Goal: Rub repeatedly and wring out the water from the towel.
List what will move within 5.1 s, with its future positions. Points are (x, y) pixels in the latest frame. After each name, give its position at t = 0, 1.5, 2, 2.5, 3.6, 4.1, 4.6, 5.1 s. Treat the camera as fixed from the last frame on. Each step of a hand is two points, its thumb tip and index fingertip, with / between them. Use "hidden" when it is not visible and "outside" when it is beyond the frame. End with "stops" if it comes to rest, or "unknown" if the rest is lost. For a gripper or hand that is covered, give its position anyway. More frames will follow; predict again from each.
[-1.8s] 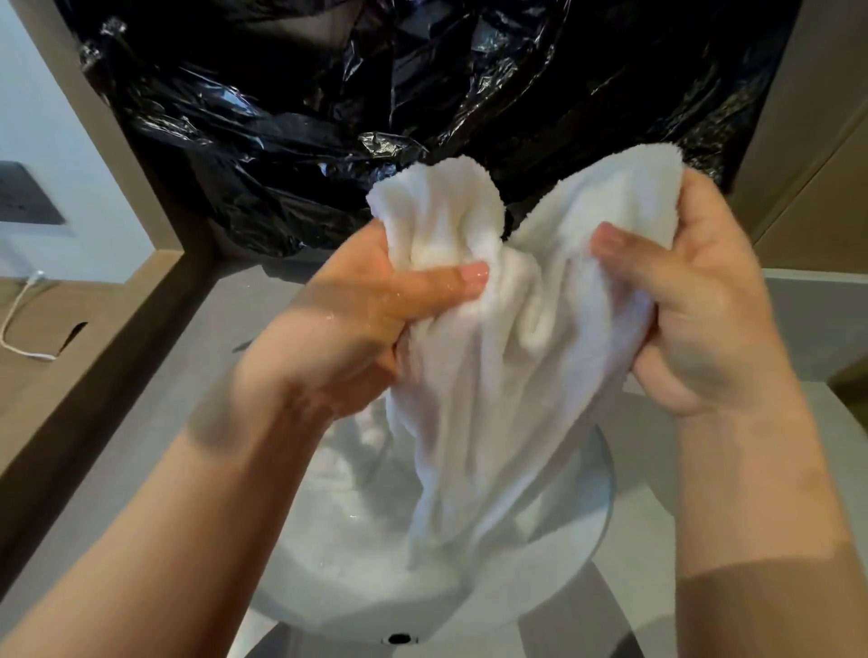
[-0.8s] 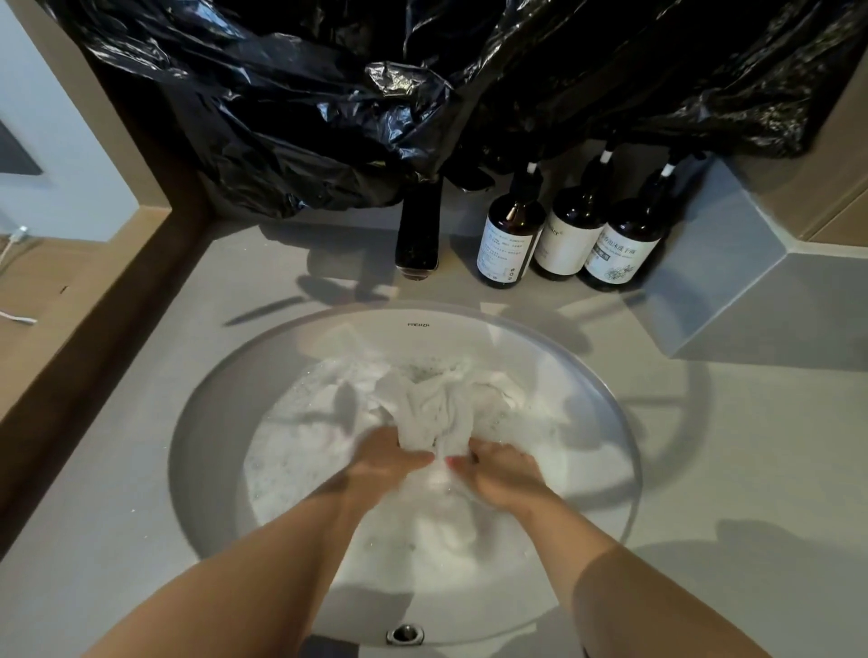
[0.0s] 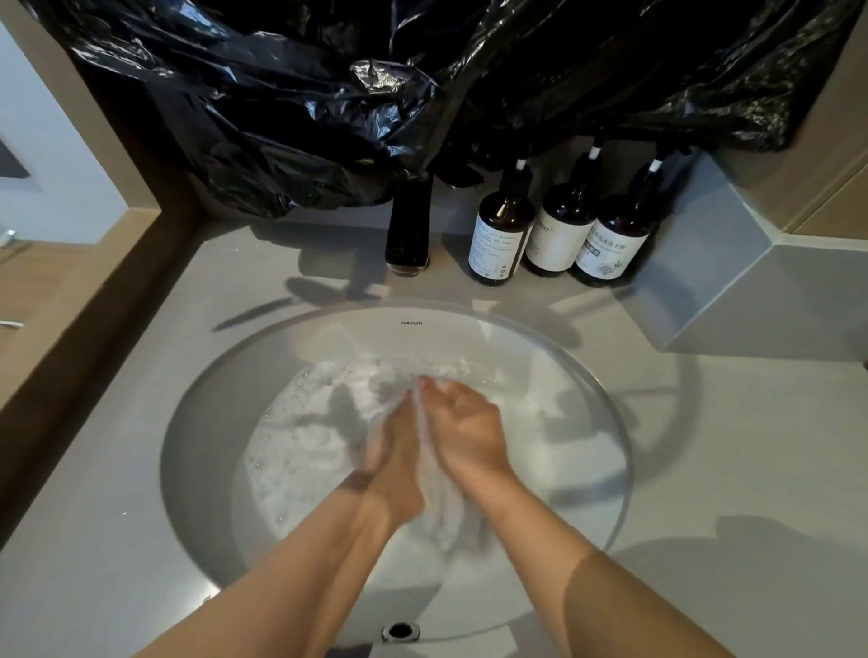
white towel: (434, 468) (420, 451) (422, 456) (423, 468) (427, 451) (404, 431) (445, 457) (425, 433)
left hand: (422, 409)/(448, 408) (408, 442)/(389, 436) (409, 372)/(429, 380) (406, 359)/(438, 381) (424, 432)/(418, 451) (358, 345)/(383, 357) (438, 375)/(453, 393) (407, 401)/(399, 368)
right hand: (419, 375)/(416, 413) (441, 457)/(428, 431) (404, 381)/(425, 412) (429, 363)/(423, 393) (433, 455)/(446, 443) (438, 367)/(440, 380) (450, 358)/(436, 391) (470, 390)/(461, 388)

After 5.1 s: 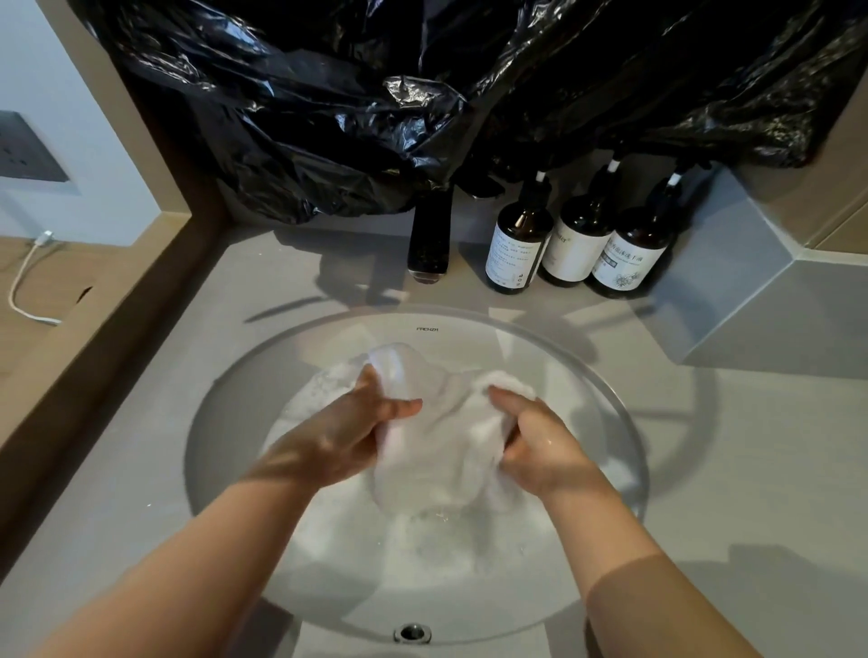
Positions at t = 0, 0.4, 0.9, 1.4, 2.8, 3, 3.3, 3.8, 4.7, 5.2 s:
white towel: (441, 437) (443, 433) (435, 439) (437, 452) (428, 460) (431, 452) (422, 483) (424, 480) (443, 500) (465, 422)
left hand: (424, 404)/(416, 372) (408, 402)/(389, 368) (389, 410)/(393, 362) (451, 448)/(436, 412) (416, 434)/(421, 448) (434, 495)/(431, 485) (412, 425)/(433, 436) (429, 415)/(444, 437) (421, 425)/(448, 453) (394, 361)/(438, 399)
right hand: (486, 396)/(476, 394) (493, 415)/(495, 398) (495, 404)/(513, 371) (447, 489)/(431, 460) (437, 506)/(435, 463) (462, 541)/(437, 480) (423, 447)/(429, 429) (412, 392)/(425, 431) (449, 453)/(458, 461) (507, 360)/(503, 357)

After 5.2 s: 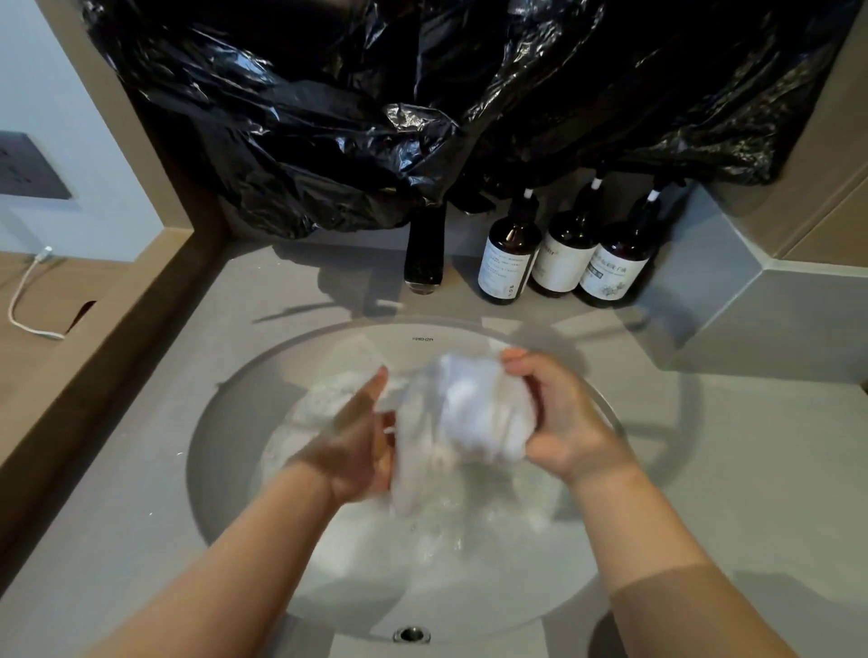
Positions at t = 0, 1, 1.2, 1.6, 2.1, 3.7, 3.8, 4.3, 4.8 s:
white towel: (461, 427) (486, 361) (463, 429) (442, 456) (501, 334) (426, 478) (432, 488) (432, 481) (432, 490)
left hand: (391, 370)/(434, 407) (468, 237)/(460, 260) (451, 342)/(424, 372) (434, 347)/(465, 390) (450, 423)/(454, 407) (427, 426)/(438, 450) (405, 423)/(420, 431) (420, 401)/(420, 416) (411, 427)/(409, 452)
right hand: (500, 366)/(496, 363) (528, 265)/(539, 263) (492, 367)/(525, 347) (420, 433)/(431, 406) (536, 237)/(518, 245) (417, 409)/(432, 404) (461, 412)/(478, 409) (444, 462)/(442, 432) (477, 455)/(480, 443)

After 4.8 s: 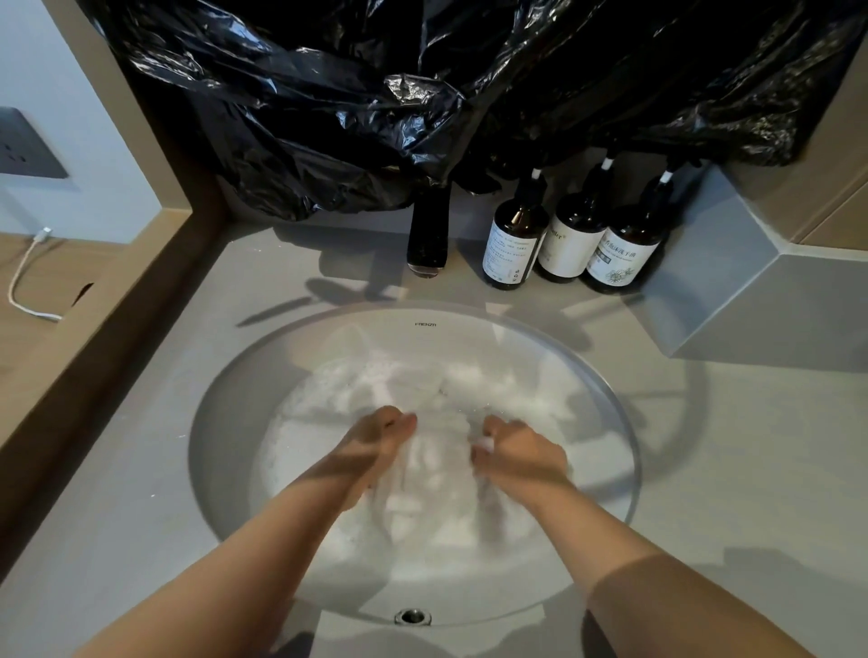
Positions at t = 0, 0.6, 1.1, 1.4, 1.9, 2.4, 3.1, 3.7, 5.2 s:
white towel: (434, 475) (419, 447) (434, 482) (442, 428) (438, 437) (444, 435) (504, 316) (422, 471) (465, 327)
left hand: (413, 412)/(412, 436) (419, 361)/(410, 374) (429, 441)/(424, 421) (424, 431)/(415, 410) (449, 366)/(449, 365) (432, 359)/(418, 384) (523, 466)/(507, 409) (426, 357)/(454, 403) (438, 335)/(436, 258)
right hand: (480, 441)/(483, 428) (426, 423)/(444, 423) (454, 498)/(449, 417) (474, 403)/(512, 386) (437, 427)/(440, 370) (446, 403)/(482, 389) (523, 214)/(492, 225) (471, 378)/(461, 413) (466, 317)/(475, 263)

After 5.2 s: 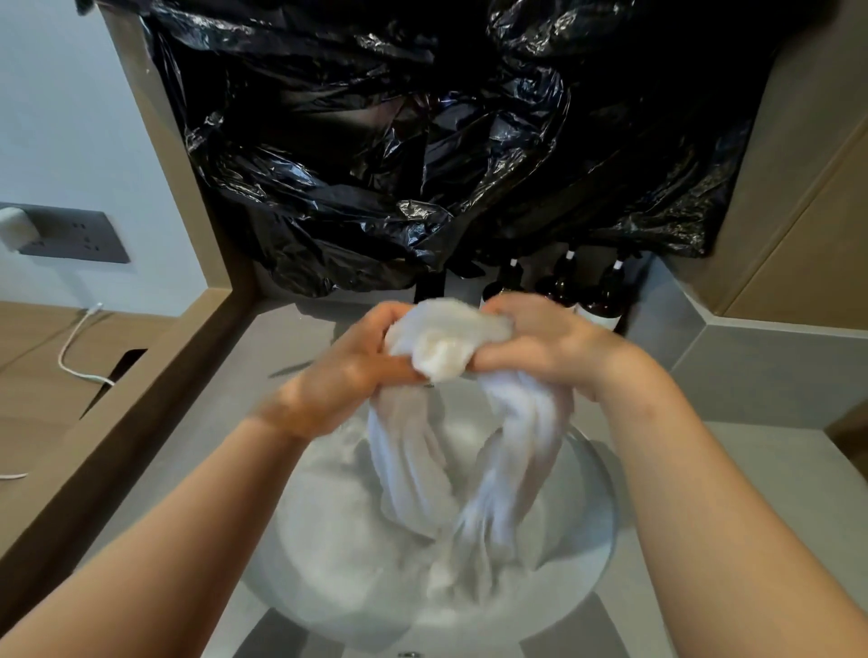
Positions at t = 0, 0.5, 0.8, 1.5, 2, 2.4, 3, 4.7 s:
white towel: (454, 380) (431, 451) (440, 436) (461, 341) (456, 318) (454, 401) (408, 454) (419, 477)
left hand: (433, 384)/(432, 327) (409, 432)/(416, 394) (413, 450)/(416, 387) (436, 303)/(448, 254) (505, 412)/(443, 338) (430, 421)/(403, 349) (421, 384)/(430, 354) unknown
right hand: (454, 371)/(461, 331) (462, 487)/(461, 457) (475, 421)/(469, 407) (435, 203)/(459, 127) (455, 177)/(506, 148) (551, 364)/(564, 371) (423, 433)/(416, 378) (481, 401)/(464, 392)

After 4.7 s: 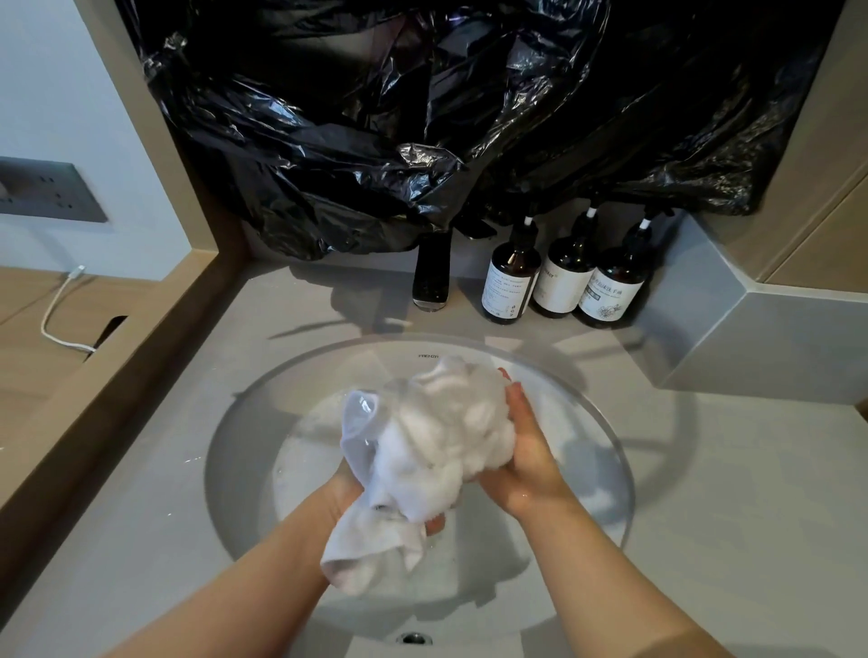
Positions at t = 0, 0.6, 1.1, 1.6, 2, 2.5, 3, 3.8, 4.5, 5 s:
white towel: (423, 454) (437, 472) (448, 487) (444, 432) (439, 404) (426, 385) (418, 389) (482, 478) (457, 444) (435, 436)

